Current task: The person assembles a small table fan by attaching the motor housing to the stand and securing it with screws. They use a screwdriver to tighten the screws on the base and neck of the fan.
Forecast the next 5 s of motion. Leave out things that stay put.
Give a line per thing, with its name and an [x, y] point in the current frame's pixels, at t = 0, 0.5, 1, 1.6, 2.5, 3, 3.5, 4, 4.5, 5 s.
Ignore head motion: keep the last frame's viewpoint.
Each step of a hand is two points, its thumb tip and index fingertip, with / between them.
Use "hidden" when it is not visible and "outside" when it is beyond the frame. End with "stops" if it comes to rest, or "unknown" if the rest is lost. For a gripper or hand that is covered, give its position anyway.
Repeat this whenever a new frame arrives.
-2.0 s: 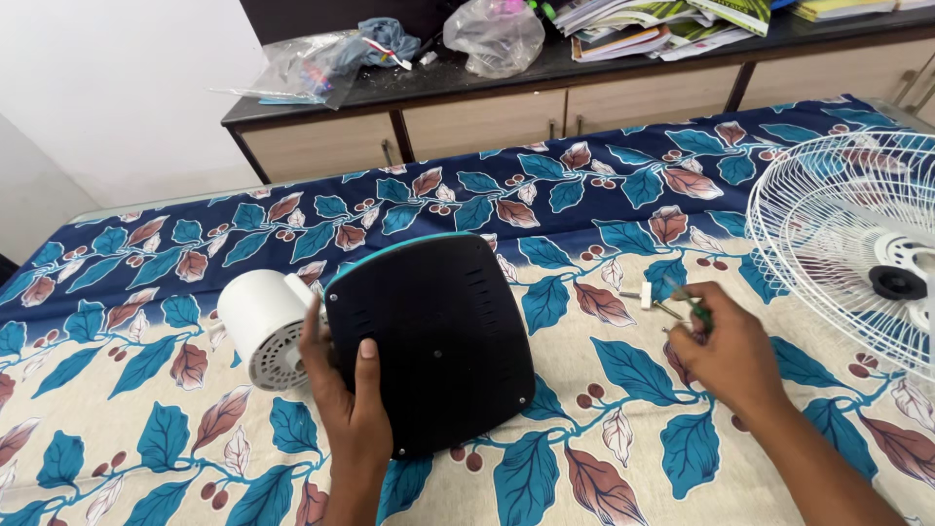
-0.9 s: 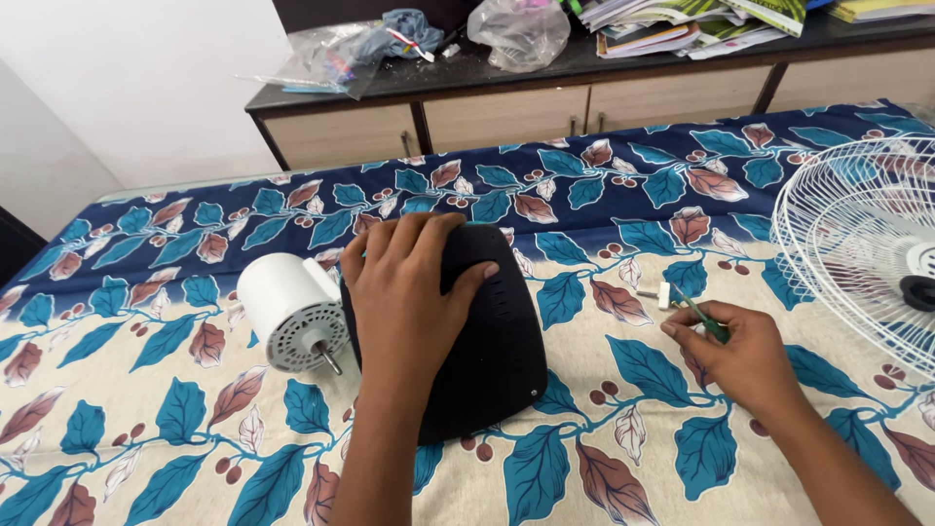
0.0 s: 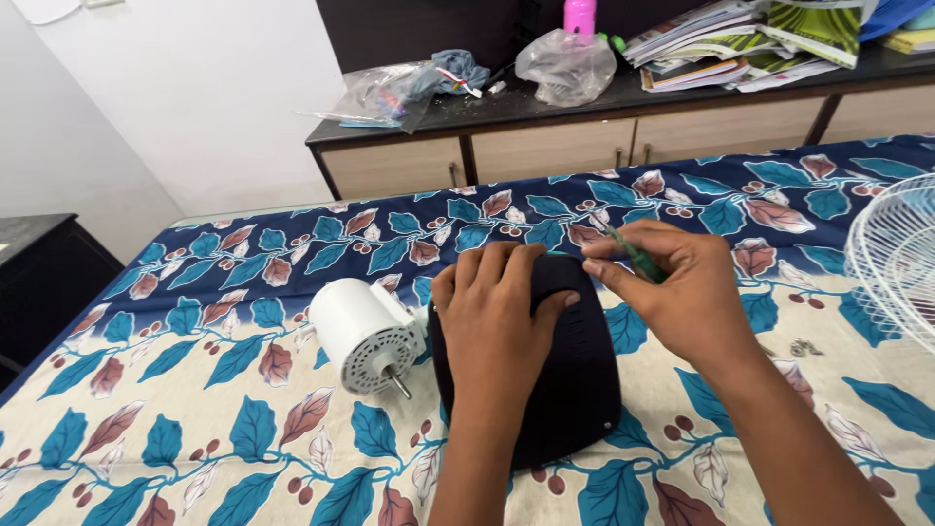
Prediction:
green-handled screwdriver: [631, 253] [624, 260] [620, 263] [600, 273] [603, 276] [635, 252] [661, 274] [653, 276] [652, 280] [648, 282]
right hand: [591, 267]/[592, 249] [590, 276]/[585, 259] [589, 276]/[583, 259] [594, 281]/[586, 258] [603, 282]/[593, 259] [608, 275]/[619, 241] [640, 291]/[630, 271] [632, 293]/[625, 273] [628, 299]/[620, 275] [636, 293]/[630, 279]

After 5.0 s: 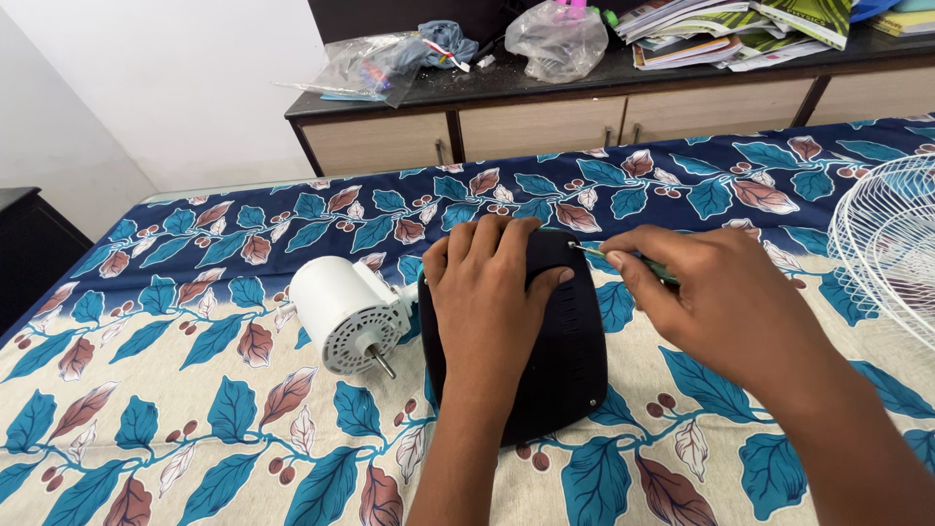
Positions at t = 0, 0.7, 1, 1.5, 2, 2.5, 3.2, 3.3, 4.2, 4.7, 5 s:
green-handled screwdriver: [637, 262] [614, 263] [596, 254] [614, 264] [613, 262] [625, 261] [629, 253] [630, 256] [640, 252] [636, 252] [620, 249]
left hand: [568, 277]/[531, 225] [566, 275]/[531, 226] [565, 278]/[531, 225] [567, 276]/[532, 226] [566, 280]/[530, 227] [567, 276]/[534, 226] [570, 277]/[534, 228] [570, 275]/[534, 226] [568, 277]/[535, 226] [568, 276]/[535, 225] [607, 265]/[579, 224]
right hand: [625, 272]/[619, 258] [607, 287]/[625, 253] [600, 271]/[617, 264] [606, 275]/[619, 266] [608, 278]/[633, 275] [615, 271]/[641, 275] [628, 269]/[661, 277] [628, 270]/[653, 241] [627, 260]/[680, 287] [612, 268]/[666, 279] [639, 247]/[665, 262]

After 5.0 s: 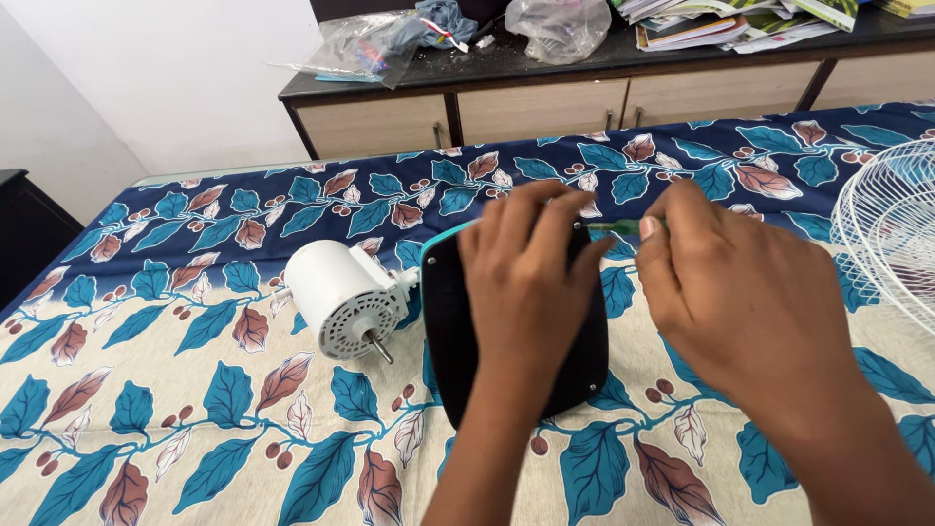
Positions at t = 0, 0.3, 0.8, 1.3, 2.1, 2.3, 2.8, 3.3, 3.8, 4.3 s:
green-handled screwdriver: [625, 226] [629, 232] [646, 222] [643, 222] [616, 226] [635, 224] [610, 219] [639, 220] stops
left hand: [611, 244]/[583, 200] [635, 240]/[629, 210] [556, 255]/[539, 201] [553, 254]/[534, 203] [625, 249]/[606, 208] [638, 253]/[627, 200] [567, 257]/[530, 195] stops
right hand: [645, 225]/[672, 240] [651, 236]/[684, 261] [642, 245]/[641, 216] [642, 244]/[669, 226] [630, 214]/[678, 276] [650, 197]/[679, 263] [640, 218]/[645, 227] [658, 230]/[657, 207] [653, 223]/[655, 206] [650, 221]/[653, 202]

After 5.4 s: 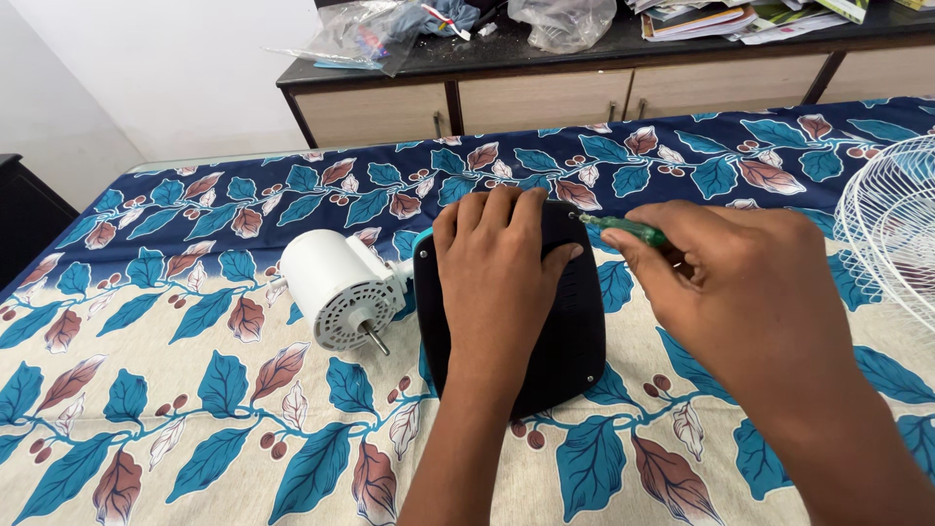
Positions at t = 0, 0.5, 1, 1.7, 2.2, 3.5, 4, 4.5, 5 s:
green-handled screwdriver: [625, 228] [645, 231] [641, 212] [643, 216] [655, 212] [647, 220] [599, 220] [602, 222] [633, 221]
right hand: [615, 253]/[635, 228] [622, 227]/[685, 279] [624, 231]/[624, 215] [619, 230]/[624, 199] [621, 215]/[645, 207] [643, 241]/[636, 216] [636, 248]/[624, 224] [615, 250]/[630, 241] [615, 222]/[618, 223]

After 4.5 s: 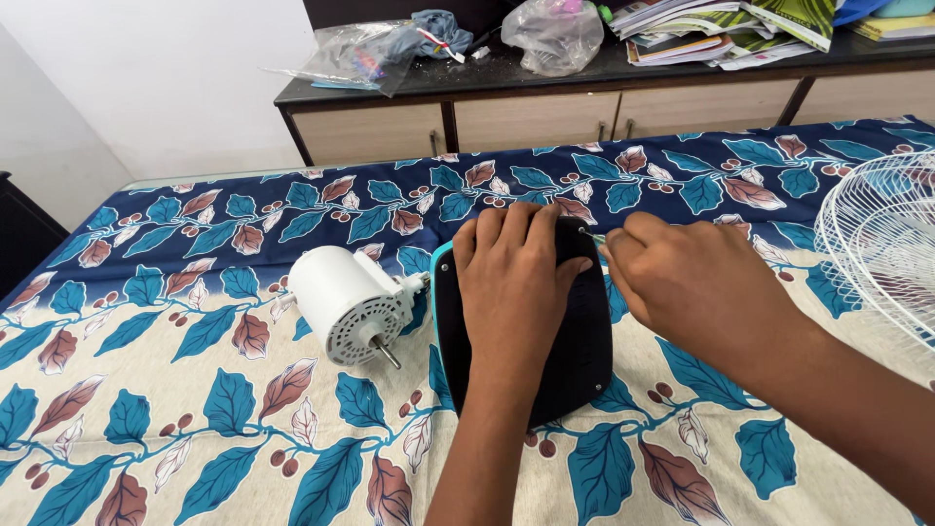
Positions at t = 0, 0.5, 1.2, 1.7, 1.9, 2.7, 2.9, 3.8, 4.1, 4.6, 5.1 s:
green-handled screwdriver: [600, 238] [630, 237] [640, 235] [637, 244] [635, 243] [616, 241] [615, 240] [600, 233] [611, 238] [674, 344] [669, 352]
left hand: [586, 264]/[551, 207] [584, 264]/[553, 207] [584, 264]/[551, 207] [585, 263]/[554, 205] [585, 263]/[555, 205] [585, 264]/[552, 209] [584, 264]/[553, 207] [584, 264]/[551, 207] [586, 263]/[550, 207] [415, 341]/[403, 309] [514, 384]/[488, 356]
right hand: [613, 265]/[627, 256] [613, 238]/[615, 239] [637, 255]/[642, 231] [631, 260]/[624, 241] [628, 260]/[624, 241] [626, 263]/[624, 242] [627, 264]/[626, 241] [619, 250]/[624, 248] [617, 249]/[615, 256] [662, 337]/[639, 327] [651, 351]/[659, 335]

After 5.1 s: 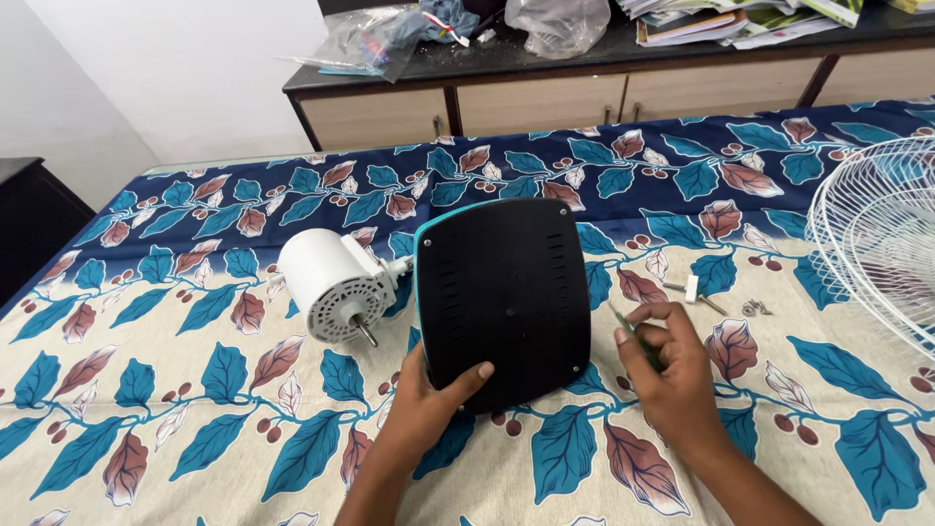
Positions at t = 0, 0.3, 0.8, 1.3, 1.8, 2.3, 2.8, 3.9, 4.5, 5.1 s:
teal fan stand with black base plate: [505, 307] [516, 293] [465, 285] [459, 274] [464, 274] [468, 274] [483, 277] [457, 273] [461, 273] [469, 274]
green-handled screwdriver: [637, 338] [644, 322] [616, 339] [526, 407] [532, 404] [513, 398] [516, 405] [604, 329] stops
small silver screw: [562, 212] [588, 209] [481, 169] [449, 166] [464, 168] [474, 169] [521, 174] [467, 173] [477, 173] [489, 172]
left hand: [485, 365]/[465, 339] [501, 376]/[474, 354] [457, 351]/[434, 330] [440, 343]/[430, 309] [446, 340]/[432, 305] [454, 341]/[430, 310] [466, 345]/[429, 325] [435, 333]/[409, 310] [441, 335]/[413, 310] [455, 338]/[423, 312]
right hand: [620, 336]/[629, 321] [635, 333]/[640, 307] [604, 345]/[603, 320] [541, 426]/[528, 400] [543, 422]/[532, 396] [538, 433]/[523, 391] [529, 433]/[529, 406] [607, 342]/[599, 317] stops

